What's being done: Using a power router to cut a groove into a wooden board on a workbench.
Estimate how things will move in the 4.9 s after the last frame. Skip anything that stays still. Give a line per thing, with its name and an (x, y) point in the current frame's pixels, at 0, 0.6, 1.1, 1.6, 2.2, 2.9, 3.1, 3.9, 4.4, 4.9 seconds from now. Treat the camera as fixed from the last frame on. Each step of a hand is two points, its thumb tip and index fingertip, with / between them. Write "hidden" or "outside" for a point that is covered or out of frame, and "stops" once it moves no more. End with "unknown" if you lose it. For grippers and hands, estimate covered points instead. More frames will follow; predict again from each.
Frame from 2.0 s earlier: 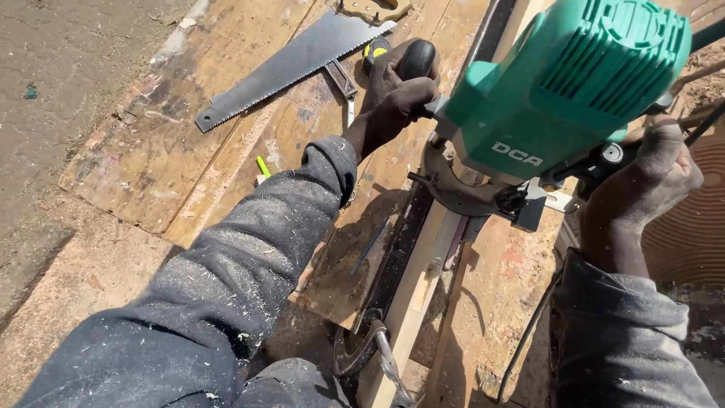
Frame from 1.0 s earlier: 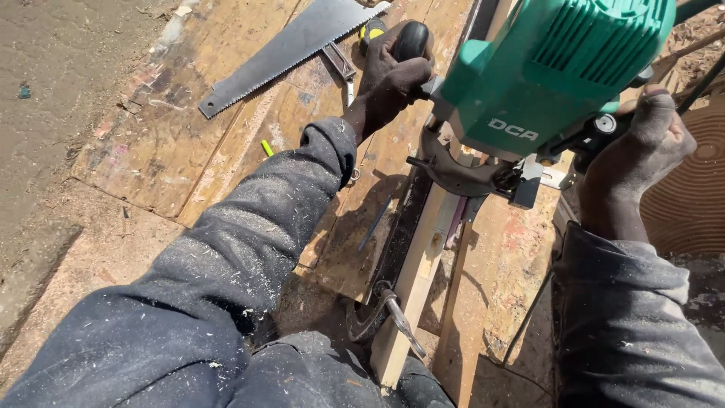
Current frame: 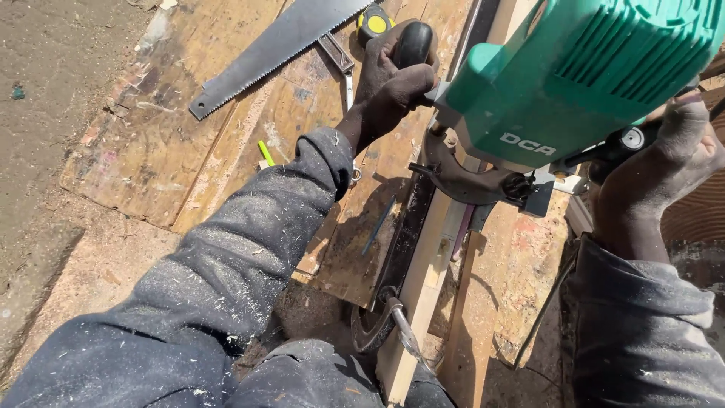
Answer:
green DCA power router: (566, 91) (565, 94) (562, 57) (581, 68) (543, 93) (574, 24) (571, 43) (570, 54) (556, 49) (540, 58)
left hand: (435, 83)/(430, 72) (436, 85)/(430, 76) (446, 49)/(442, 41) (441, 61)/(435, 55) (426, 68)/(421, 63) (444, 23)/(441, 16) (439, 39)/(433, 38) (431, 49)/(425, 44) (427, 44)/(422, 40) (434, 40)/(426, 37)
right hand: (680, 104)/(636, 134) (694, 98)/(647, 125) (682, 64)/(632, 90) (717, 77)/(660, 109) (649, 94)/(626, 131) (714, 26)/(653, 61) (718, 47)/(652, 84) (703, 57)/(647, 90) (693, 56)/(650, 88) (653, 56)/(622, 85)

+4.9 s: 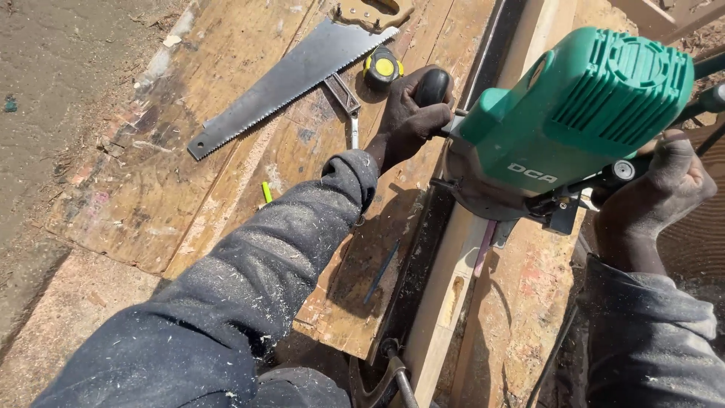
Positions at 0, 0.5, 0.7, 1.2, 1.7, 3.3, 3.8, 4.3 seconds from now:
green DCA power router: (561, 130) (569, 92) (587, 84) (651, 38) (658, 60) (675, 183) (655, 188) (628, 155)
long pale wooden board with slots: (464, 236) (464, 236) (464, 236) (464, 236) (484, 220) (459, 257) stops
left hand: (454, 107)/(445, 104) (462, 79)/(459, 76) (471, 68)/(467, 64) (497, 26)/(490, 22) (502, 51)/(493, 52) (515, 152)/(518, 143) (492, 150)/(486, 145) (477, 131)/(470, 125)
right hand: (676, 136)/(642, 159) (686, 95)/(644, 119) (710, 88)/(664, 110) (672, 161)/outside (438, 329)/(451, 343) unknown

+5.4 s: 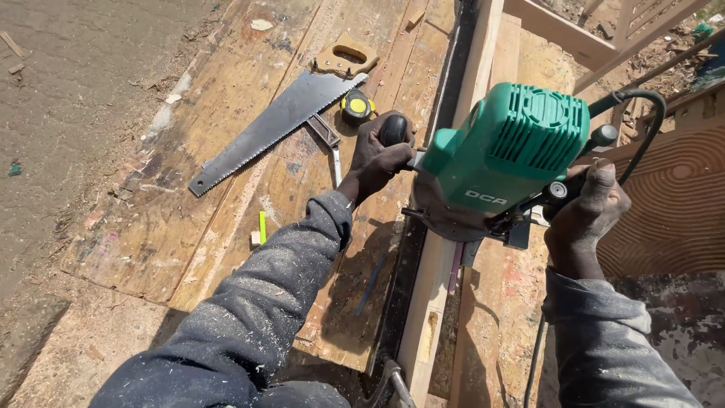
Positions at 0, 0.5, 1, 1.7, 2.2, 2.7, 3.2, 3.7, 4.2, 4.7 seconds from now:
green DCA power router: (507, 159) (517, 137) (514, 137) (517, 134) (515, 142) (511, 172) (508, 183) (496, 187) (517, 140) (539, 131)
left hand: (414, 149)/(410, 144) (410, 137)/(405, 131) (411, 132)/(404, 126) (412, 133)/(406, 129) (411, 139)/(406, 131) (395, 167)/(378, 170) (396, 179)/(384, 180) (399, 173)/(395, 167) (411, 140)/(404, 137) (431, 126)/(425, 121)
right hand: (610, 164)/(564, 179) (631, 144)/(582, 166) (625, 146)/(580, 164) (628, 143)/(583, 167) (626, 155)/(578, 168) (628, 186)/(597, 194) (614, 193)/(584, 212) (594, 191)/(569, 219) (627, 144)/(585, 170) (653, 142)/(600, 168)

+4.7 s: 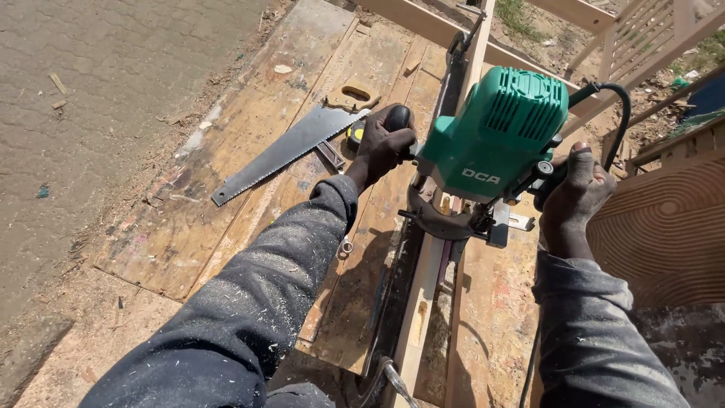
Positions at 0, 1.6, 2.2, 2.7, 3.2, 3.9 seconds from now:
green DCA power router: (498, 138) (495, 159) (492, 258) (511, 276) (503, 223) (506, 171)
long pale wooden board with slots: (431, 252) hidden hidden (438, 265) stops
left hand: (416, 134)/(411, 131) (414, 157)/(411, 150) (389, 227)/(387, 224) (397, 240)/(394, 236) (415, 206)/(413, 198) (419, 156)/(421, 149)

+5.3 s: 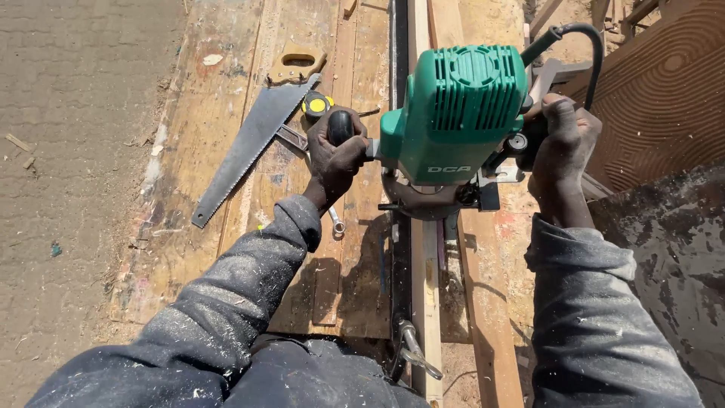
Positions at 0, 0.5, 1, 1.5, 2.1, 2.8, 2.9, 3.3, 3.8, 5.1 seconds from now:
green DCA power router: (455, 127) (448, 116) (452, 87) (440, 114) (442, 106) (443, 107) (452, 96) (448, 81) (458, 76) (461, 73)
left hand: (368, 144)/(361, 141) (372, 126)/(365, 122) (376, 104)/(366, 100) (371, 107)/(362, 104) (365, 114)/(357, 107) (372, 112)/(365, 107) (375, 112)/(369, 108) (369, 97)/(362, 93) (372, 98)/(364, 96) (377, 88)/(371, 84)
right hand: (536, 100)/(518, 114) (530, 87)/(512, 106) (548, 64)/(519, 89) (532, 73)/(512, 94) (535, 76)/(508, 96) (534, 80)/(510, 93) (530, 80)/(510, 94) (544, 49)/(519, 78) (548, 52)/(523, 80) (540, 53)/(521, 74)

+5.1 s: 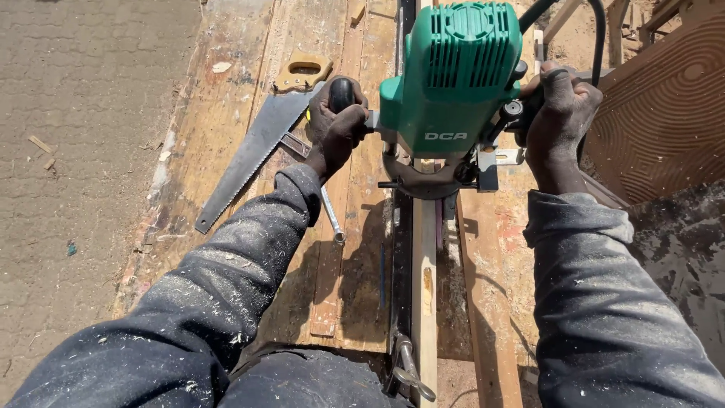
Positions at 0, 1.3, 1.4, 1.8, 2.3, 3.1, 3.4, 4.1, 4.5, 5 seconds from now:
green DCA power router: (453, 91) (443, 94) (442, 93) (445, 97) (436, 112) (436, 102) (441, 130) (435, 126) (428, 148) (441, 111)
left hand: (368, 106)/(362, 101) (369, 107)/(360, 104) (369, 105)/(360, 102) (368, 106)/(359, 101) (366, 106)/(358, 104) (353, 123)/(348, 121) (360, 136)/(354, 131) (356, 140)/(351, 135) (356, 142)/(350, 139) (356, 127)/(350, 124)
right hand: (536, 70)/(517, 91) (536, 68)/(518, 89) (536, 67)/(519, 87) (529, 68)/(512, 88) (519, 85)/(504, 104) (538, 80)/(509, 104) (531, 99)/(509, 118) (531, 100)/(508, 122) (530, 107)/(507, 124) (545, 82)/(518, 110)

